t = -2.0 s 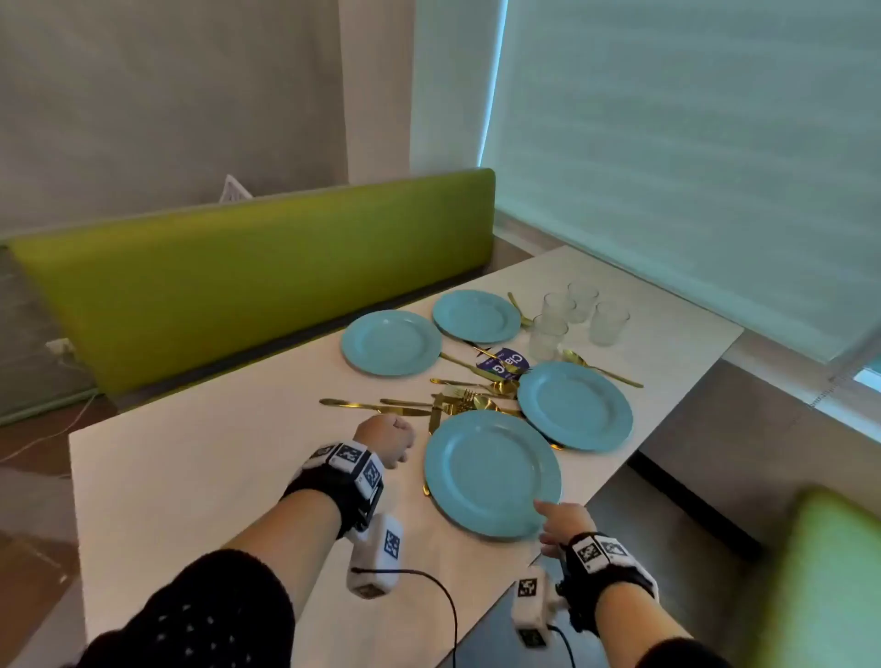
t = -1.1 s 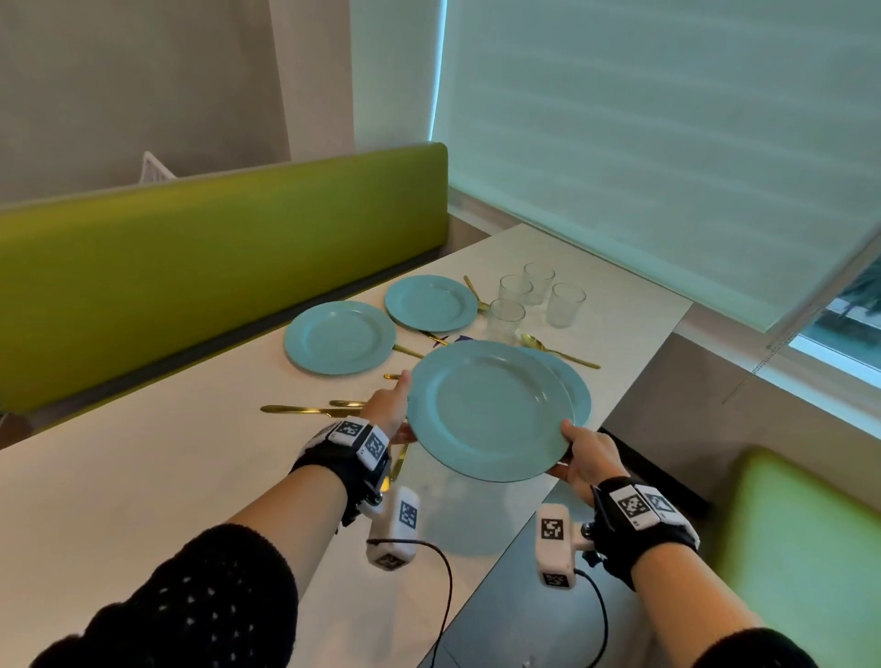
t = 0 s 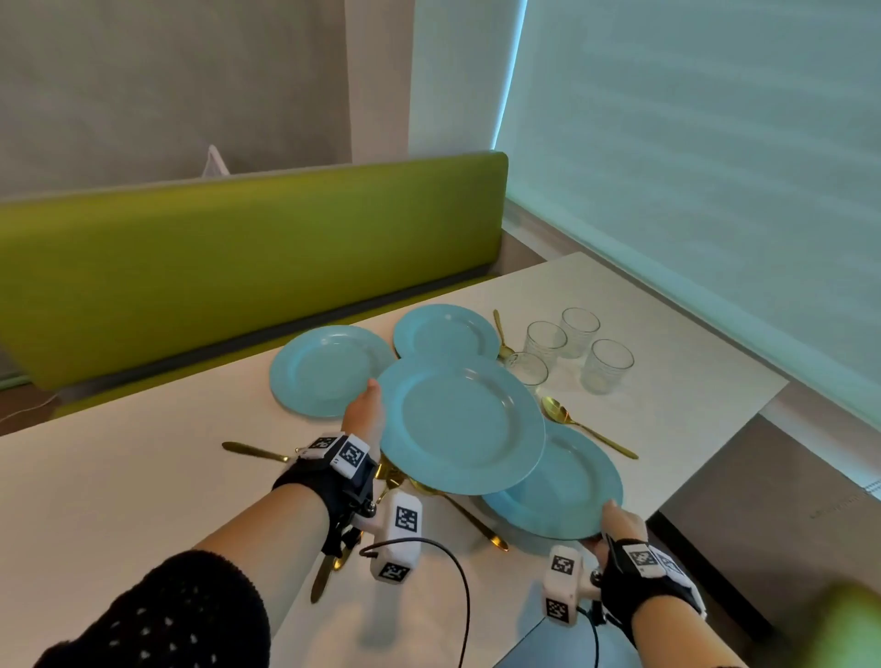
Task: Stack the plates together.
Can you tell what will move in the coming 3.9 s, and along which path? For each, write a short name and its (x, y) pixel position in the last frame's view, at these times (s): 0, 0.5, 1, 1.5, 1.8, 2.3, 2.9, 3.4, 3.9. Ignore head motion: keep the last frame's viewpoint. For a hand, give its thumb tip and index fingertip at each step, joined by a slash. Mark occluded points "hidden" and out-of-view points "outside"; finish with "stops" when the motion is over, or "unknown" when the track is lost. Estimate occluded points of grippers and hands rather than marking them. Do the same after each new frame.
light blue plate: (460, 423) (465, 442) (429, 438) (408, 383) (417, 377) (386, 356) hidden hidden hidden
light blue plate: (557, 485) (537, 500) (393, 484) hidden hidden hidden hidden hidden hidden
light blue plate: (330, 370) (330, 370) (330, 370) (330, 370) (320, 370) (290, 352) (349, 348) (347, 336) (343, 334)
left hand: (374, 376)/(385, 393) (362, 386)/(383, 401) (312, 387)/(334, 394) (291, 369)/(293, 385) (299, 391)/(297, 396) (249, 347)/(255, 360) (263, 344)/(277, 355) (275, 324)/(293, 332) (266, 328)/(285, 336)
right hand: (601, 502)/(593, 514) (605, 490)/(598, 504) (513, 454)/(504, 469) (465, 352)/(443, 364) (470, 343)/(453, 351) (442, 323)/(424, 333) (419, 320)/(414, 333) (452, 332)/(455, 339) (474, 359)/(477, 367)

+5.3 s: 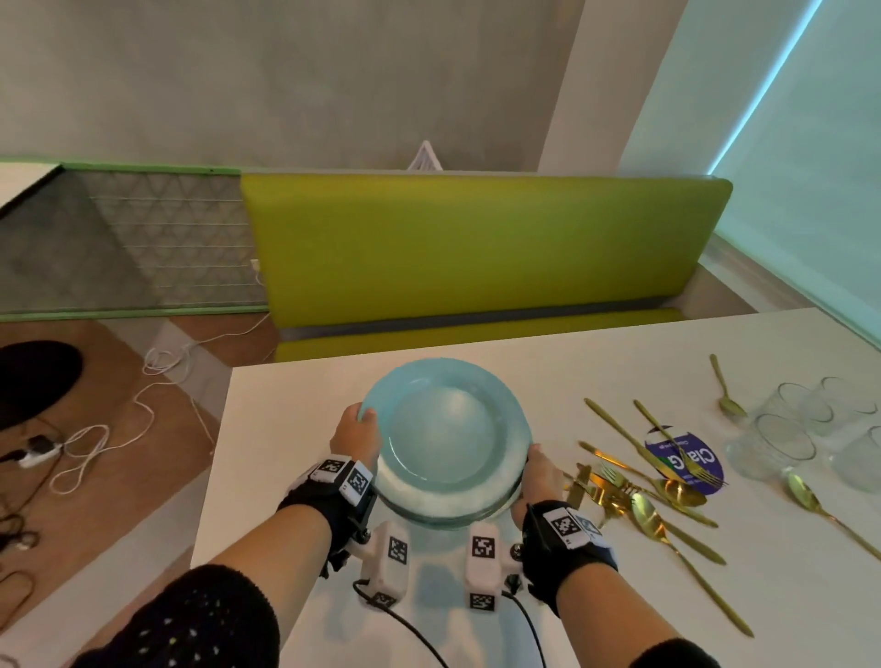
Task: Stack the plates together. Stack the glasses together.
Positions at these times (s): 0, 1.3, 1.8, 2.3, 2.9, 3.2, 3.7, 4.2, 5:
light blue plate: (445, 430) (348, 453) (330, 431) (328, 425) (323, 417) stops
clear drinking glass: (771, 446) (771, 446) (771, 446) (771, 446) (771, 446) (771, 446) (771, 446) (767, 448) (695, 374)
left hand: (367, 412)/(368, 408) (272, 424)/(268, 452) (236, 389)/(245, 420) (236, 379)/(246, 412) (415, 375)/(405, 365) (588, 392)/(572, 378) (783, 467)/(724, 424) (792, 480)/(749, 428) (720, 394)/(682, 361)
right hand: (529, 449)/(509, 455) (422, 449)/(423, 452) unknown

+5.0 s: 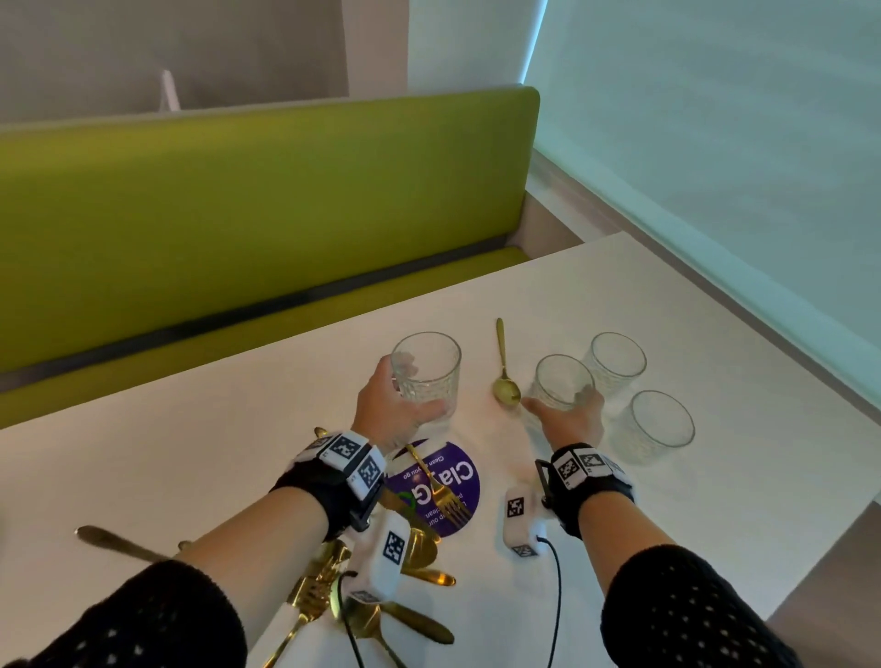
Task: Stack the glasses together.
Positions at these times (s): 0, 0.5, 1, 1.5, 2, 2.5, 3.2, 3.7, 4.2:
clear drinking glass: (425, 376) (373, 392) (109, 581) outside outside outside outside outside hidden
clear drinking glass: (559, 387) (549, 382) (286, 582) outside outside outside outside outside outside
left hand: (449, 402)/(413, 358) (401, 419)/(361, 371) (146, 629)/(114, 539) outside outside outside outside outside outside
right hand: (524, 398)/(584, 388) (518, 391)/(567, 378) (276, 584)/(356, 514) outside outside outside outside outside outside

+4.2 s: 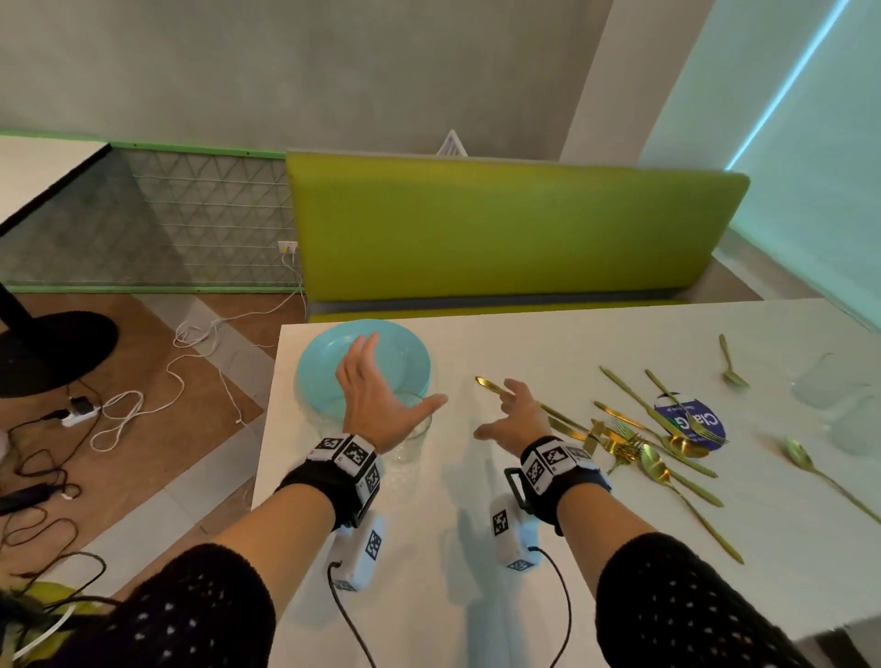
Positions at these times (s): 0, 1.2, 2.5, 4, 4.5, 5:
clear drinking glass: (827, 381) (827, 381) (825, 378) (392, 494) (380, 485) (373, 478)
clear drinking glass: (860, 427) (860, 427) outside (478, 490) (447, 483) (437, 473)
left hand: (449, 397)/(373, 340) (786, 368)/(766, 350) (846, 400)/(808, 363) (414, 527)/(374, 475) (399, 517)/(353, 472) (391, 509)/(347, 469)
right hand: (472, 433)/(503, 383) (844, 436)/outside (876, 430)/outside (452, 520)/(491, 478) (423, 519)/(462, 473) (417, 508)/(452, 459)

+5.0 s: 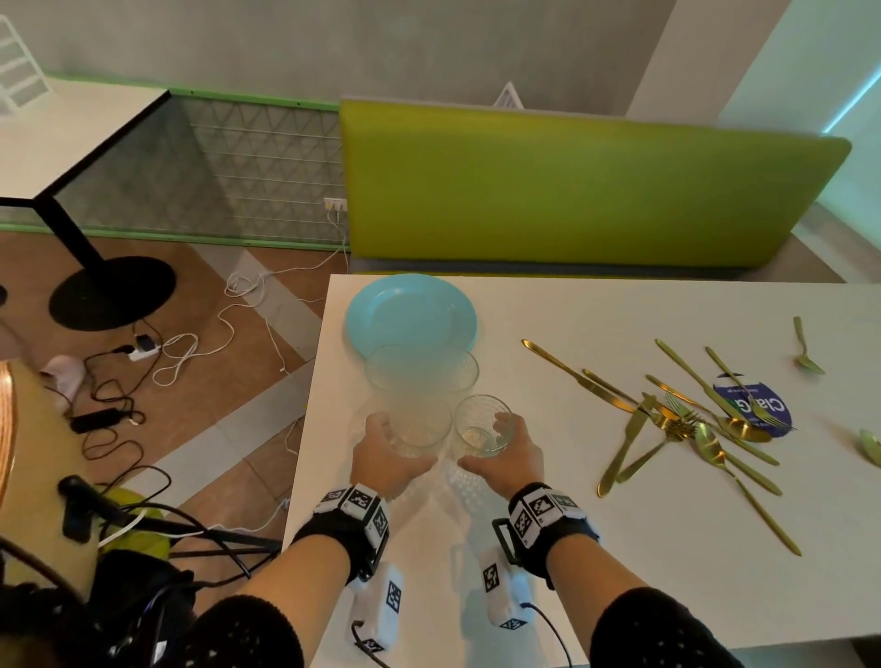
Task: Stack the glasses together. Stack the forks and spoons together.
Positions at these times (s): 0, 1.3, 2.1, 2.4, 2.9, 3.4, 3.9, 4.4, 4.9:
clear drinking glass: (417, 427) (410, 410) stops
clear drinking glass: (482, 428) (471, 408) stops
gold fork: (619, 393) (619, 393) (619, 393) (619, 393) (634, 403) (649, 334) (634, 343) (678, 355) (688, 360)
gold fork: (651, 452) (651, 452) (651, 452) (651, 452) (651, 452) (651, 452) (655, 449) (688, 367) (698, 356)
left hand: (434, 458)/(393, 417) (463, 429)/(377, 376) (632, 393)/(630, 372) (629, 391)/(630, 389) (631, 385)/(627, 388) (641, 349)/(641, 352) (628, 357)/(634, 362) (668, 374)/(681, 379) (674, 371)/(692, 378)
right hand: (459, 460)/(496, 417) (498, 453)/(530, 399) (803, 458)/(804, 447) (823, 456)/(820, 449) (773, 438)/(762, 430) (671, 436)/(678, 448) (655, 435)/(658, 449) (674, 363)/(685, 378) (694, 365)/(701, 383)

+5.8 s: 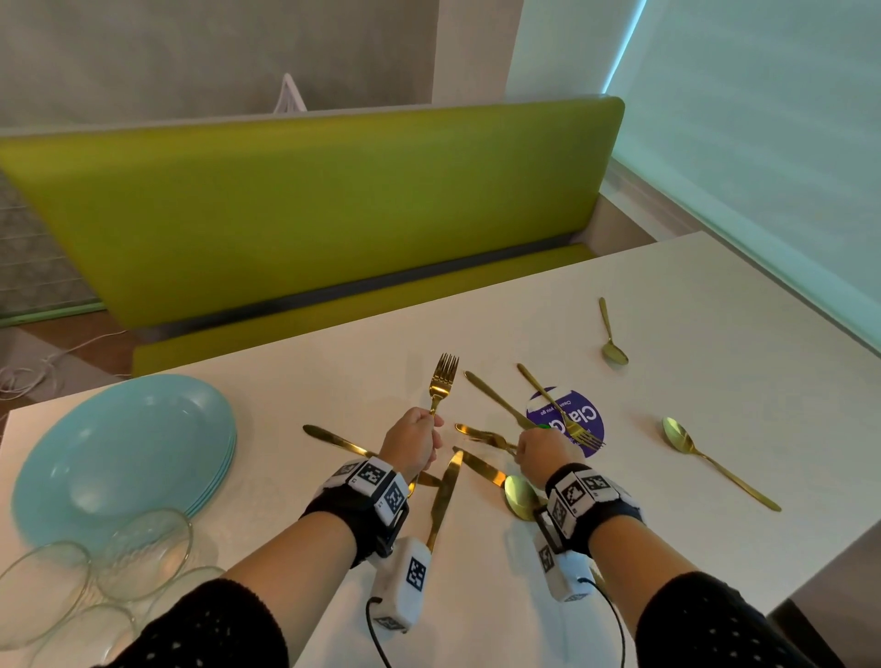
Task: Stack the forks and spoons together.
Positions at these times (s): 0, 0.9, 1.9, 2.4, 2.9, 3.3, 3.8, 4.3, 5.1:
gold fork: (436, 394) (464, 388) (451, 369) (460, 362) (486, 431) (497, 447) (479, 445) (458, 456) (445, 473)
gold fork: (436, 397) (463, 390) (450, 372) (460, 365) (486, 433) (496, 449) (479, 447) (458, 458) (445, 475)
gold fork: (512, 446) (462, 412) (455, 369) (464, 364) (490, 436) (500, 454) (482, 453) (460, 464) (442, 487)
gold fork: (560, 410) (560, 410) (546, 395) (497, 407) (486, 449) (494, 465) (481, 449) (459, 460) (446, 479)
gold spoon: (527, 505) (527, 505) (527, 505) (527, 505) (527, 505) (527, 505) (527, 505) (544, 537) (458, 502)
left hand: (427, 414)/(441, 421) (455, 413)/(469, 415) (443, 388)/(458, 395) (449, 382)/(459, 386) (475, 465)/(499, 466) (481, 492)/(505, 486) (471, 466)/(486, 479) (454, 476)/(467, 487) (455, 489)/(470, 499)
right hand: (523, 446)/(523, 446) (463, 407)/(474, 425) (555, 399)/(556, 406) (489, 403)/(485, 399) (479, 452)/(472, 447) (489, 471)/(483, 470) (546, 499)/(547, 490) (564, 544)/(558, 543) (457, 515)/(455, 522)

